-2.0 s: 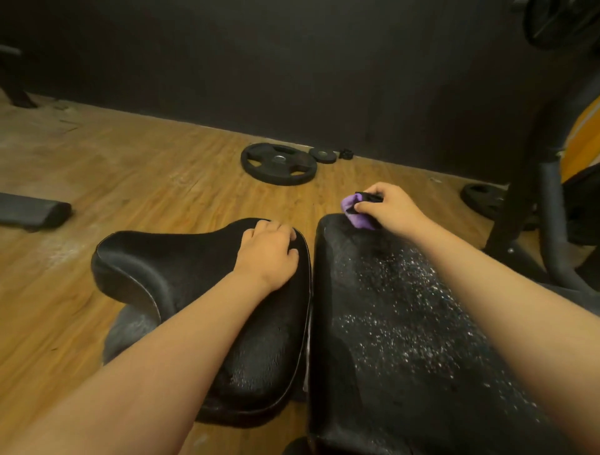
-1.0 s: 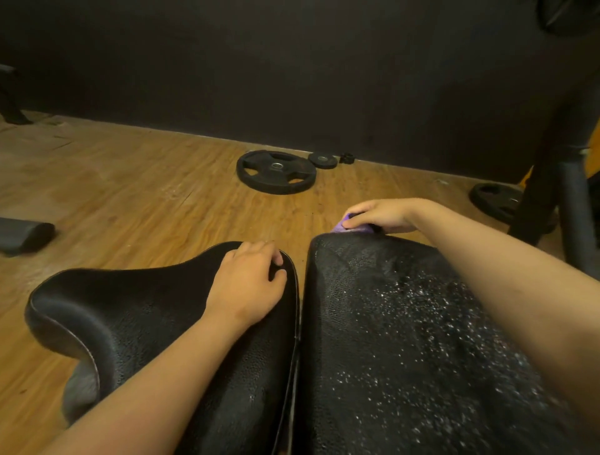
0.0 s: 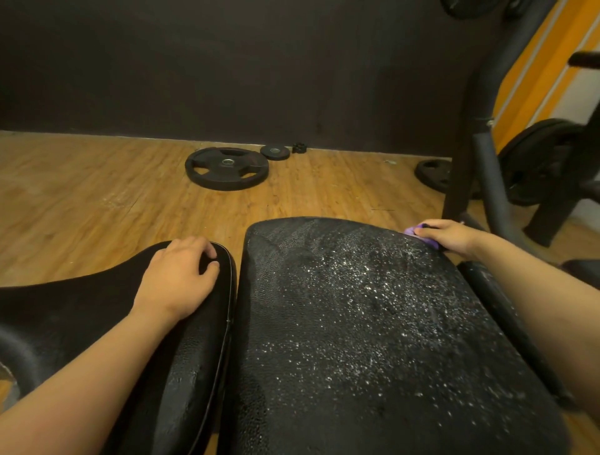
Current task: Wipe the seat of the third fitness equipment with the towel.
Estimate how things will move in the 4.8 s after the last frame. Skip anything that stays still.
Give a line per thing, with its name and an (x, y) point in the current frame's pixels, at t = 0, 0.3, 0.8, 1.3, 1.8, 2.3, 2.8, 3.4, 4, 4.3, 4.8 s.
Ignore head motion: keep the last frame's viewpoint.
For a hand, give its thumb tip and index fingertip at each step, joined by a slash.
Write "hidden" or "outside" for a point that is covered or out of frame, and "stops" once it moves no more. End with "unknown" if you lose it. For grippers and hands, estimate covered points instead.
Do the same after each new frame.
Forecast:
small purple towel: (422, 236) (441, 249) (454, 258) (442, 257) (425, 258) (391, 249) (366, 231) (338, 226) (306, 225) (341, 221) (287, 232)
right hand: (415, 230)/(411, 238) (439, 241)/(442, 251) (451, 260)/(446, 256) (445, 262)/(438, 254) (430, 265)/(418, 255) (398, 256)/(385, 249) (373, 238)/(361, 236) (344, 235)/(334, 234) (315, 234)/(301, 230) (352, 228)/(337, 222) (301, 239)/(282, 232)

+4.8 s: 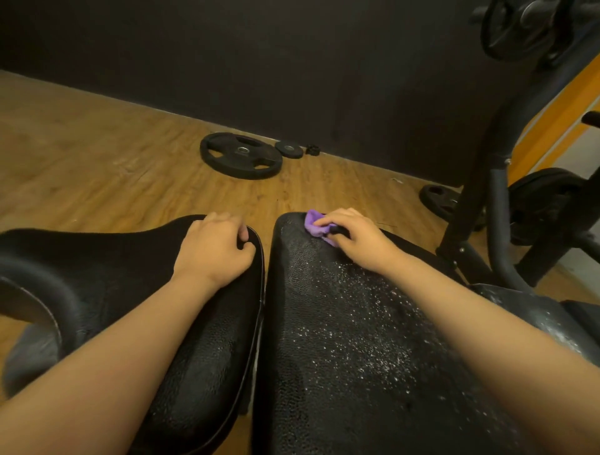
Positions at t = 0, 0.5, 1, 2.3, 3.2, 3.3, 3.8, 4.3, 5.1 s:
small purple towel: (320, 227) (273, 225) (265, 225) (344, 239) (407, 251) (390, 244) (380, 254) (353, 233) (416, 257)
left hand: (251, 238)/(245, 237) (248, 237)/(244, 238) (250, 238)/(246, 240) (284, 297)/(269, 275) (285, 297)/(267, 282) (285, 297)/(266, 284) stops
right hand: (332, 235)/(314, 226) (286, 230)/(267, 225) (278, 223)/(261, 225) (356, 251)/(338, 243) (416, 261)/(402, 258) (400, 258)/(384, 251) (391, 267)/(374, 252) (365, 249)/(348, 237) (421, 272)/(408, 256)

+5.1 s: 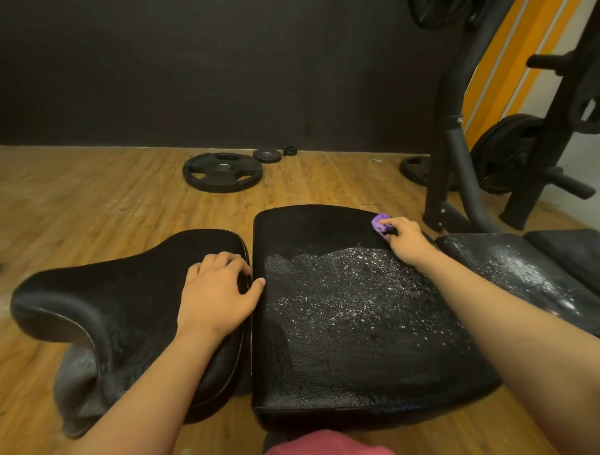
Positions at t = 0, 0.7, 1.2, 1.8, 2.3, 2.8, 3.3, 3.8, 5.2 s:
small purple towel: (382, 224) (409, 235) (428, 250) (435, 254) (453, 254) (459, 280) (459, 268) (472, 283) (457, 268)
right hand: (388, 236)/(375, 225) (419, 249)/(403, 236) (441, 265)/(422, 253) (441, 261)/(428, 257) (450, 245)/(452, 249) (450, 278)/(463, 280) (450, 266)/(460, 266) (476, 290)/(468, 267) (465, 273)/(459, 265)

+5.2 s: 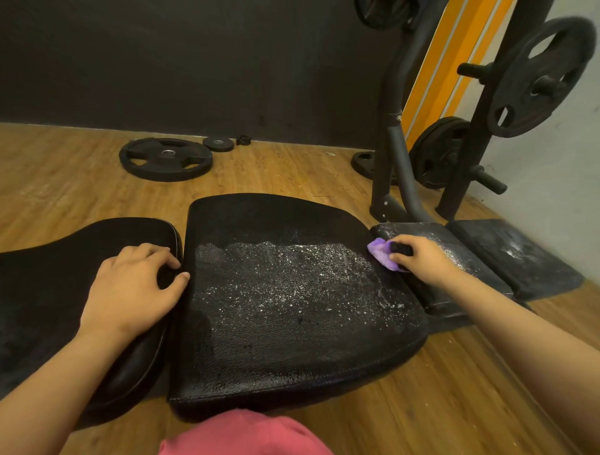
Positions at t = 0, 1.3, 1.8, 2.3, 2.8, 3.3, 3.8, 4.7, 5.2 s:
small purple towel: (385, 253) (361, 258) (378, 253) (360, 272) (335, 252) (323, 238) (337, 241) (248, 253) (251, 239)
right hand: (392, 258)/(388, 251) (368, 262)/(359, 252) (379, 256)/(373, 240) (357, 274)/(354, 267) (335, 251)/(333, 249) (324, 238)/(328, 232) (339, 240)/(343, 236) (248, 255)/(254, 248) (248, 240)/(255, 236)

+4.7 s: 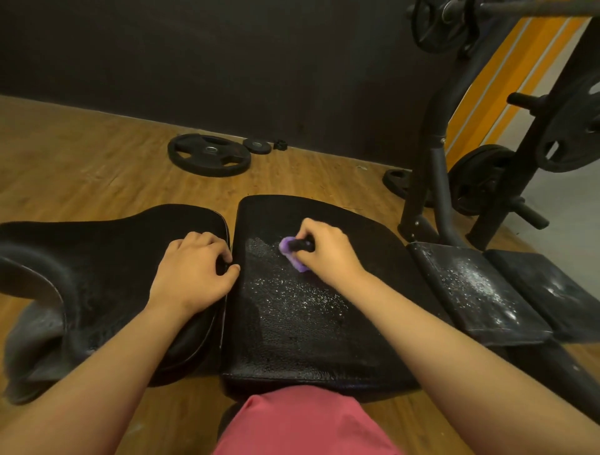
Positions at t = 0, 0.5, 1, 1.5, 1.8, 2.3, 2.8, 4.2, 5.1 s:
small purple towel: (295, 252) (298, 240) (297, 228) (275, 242) (241, 259) (316, 246) (357, 263) (378, 265) (358, 261)
left hand: (239, 263)/(232, 260) (242, 263)/(233, 264) (238, 264)/(237, 252) (239, 266)/(235, 262) (238, 271)/(234, 271) (239, 276)/(234, 276) (239, 282)/(237, 269) (243, 288)/(236, 275) (243, 288)/(233, 274)
right hand: (295, 254)/(302, 248) (296, 240)/(303, 237) (300, 226)/(303, 222) (275, 245)/(277, 238) (240, 259)/(243, 254) (317, 248)/(321, 244) (353, 264)/(361, 261) (370, 259)/(376, 260) (354, 251)/(359, 251)

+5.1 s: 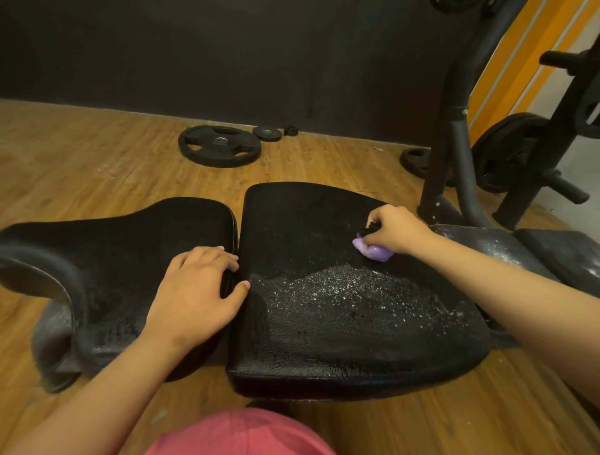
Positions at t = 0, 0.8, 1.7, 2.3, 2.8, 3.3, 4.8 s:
small purple towel: (372, 248) (358, 243) (360, 223) (373, 207) (378, 231) (380, 230) (292, 226)
right hand: (368, 237)/(373, 237) (356, 235)/(361, 233) (356, 219)/(358, 217) (373, 198)/(379, 198) (378, 236)/(388, 222) (378, 236)/(390, 231) (291, 234)/(302, 227)

